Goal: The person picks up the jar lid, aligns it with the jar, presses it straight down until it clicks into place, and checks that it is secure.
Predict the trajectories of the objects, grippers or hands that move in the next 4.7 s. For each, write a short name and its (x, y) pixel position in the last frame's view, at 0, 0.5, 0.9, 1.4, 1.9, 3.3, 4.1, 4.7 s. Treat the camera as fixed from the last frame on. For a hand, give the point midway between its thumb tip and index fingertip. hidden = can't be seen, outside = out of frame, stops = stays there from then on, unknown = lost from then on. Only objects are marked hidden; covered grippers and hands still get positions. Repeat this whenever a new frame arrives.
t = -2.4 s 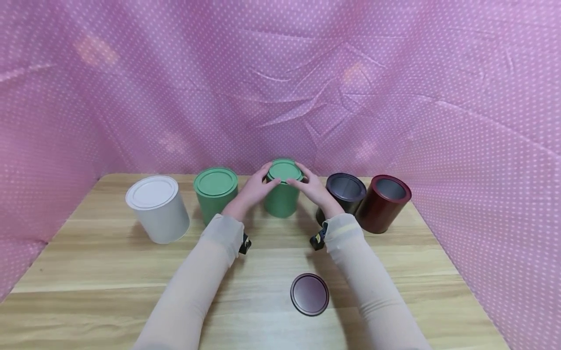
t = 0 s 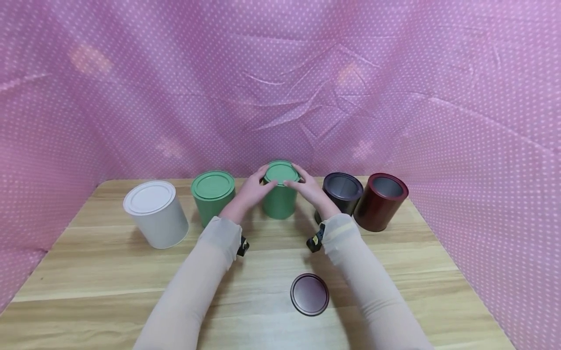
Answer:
left hand: (270, 171) (270, 172) (271, 172) (273, 177) (275, 184) (328, 238) (342, 255) (344, 257)
right hand: (285, 171) (285, 172) (288, 173) (292, 175) (299, 188) (361, 246) (365, 261) (361, 262)

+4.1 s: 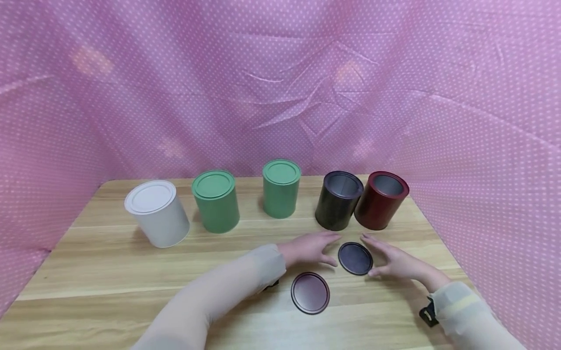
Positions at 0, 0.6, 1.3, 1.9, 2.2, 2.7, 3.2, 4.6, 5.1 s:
black round lid: (355, 259) (355, 259) (352, 257) (356, 256) (355, 253) (356, 246) (354, 237) (350, 183) (349, 180)
left hand: (336, 249) (338, 252) (340, 254) (343, 252) (344, 250) (342, 241) (340, 232) (335, 179) (334, 177)
right hand: (358, 256) (355, 257) (354, 257) (358, 256) (357, 254) (358, 247) (355, 237) (352, 185) (350, 180)

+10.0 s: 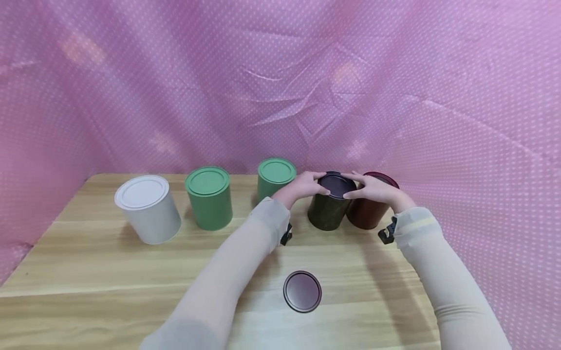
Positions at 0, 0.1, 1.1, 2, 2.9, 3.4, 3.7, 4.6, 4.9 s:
dark red round lid: (302, 292) (302, 292) (302, 292) (302, 292) (302, 292) (306, 290) (306, 289) (308, 274) (312, 265)
left hand: (324, 182) (324, 181) (303, 208) (293, 265) (295, 283) (296, 286) (296, 286) (298, 270) (302, 261)
right hand: (338, 184) (338, 184) (335, 206) (314, 267) (310, 289) (309, 288) (309, 288) (309, 272) (314, 263)

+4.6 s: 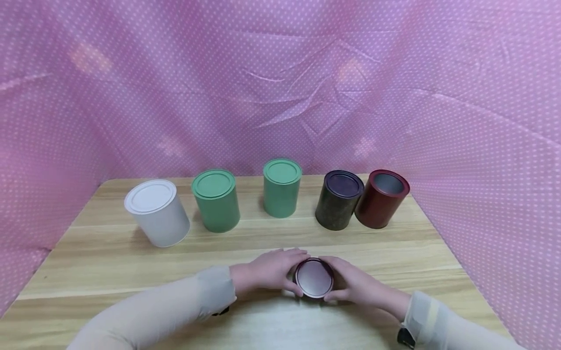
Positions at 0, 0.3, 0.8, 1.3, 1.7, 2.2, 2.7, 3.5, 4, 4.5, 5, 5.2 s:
dark red round lid: (315, 278) (318, 268) (331, 250) (345, 236) (359, 222) (378, 200) (386, 187) (386, 179) (387, 180) (385, 181) (385, 184) (387, 186)
left hand: (303, 274) (307, 264) (317, 246) (329, 232) (344, 218) (363, 197) (370, 183) (375, 175) (378, 177) (372, 181) stops
right hand: (315, 276) (319, 267) (334, 250) (348, 237) (360, 223) (380, 203) (389, 188) (390, 179) (389, 179) (386, 180) (391, 184) (393, 185)

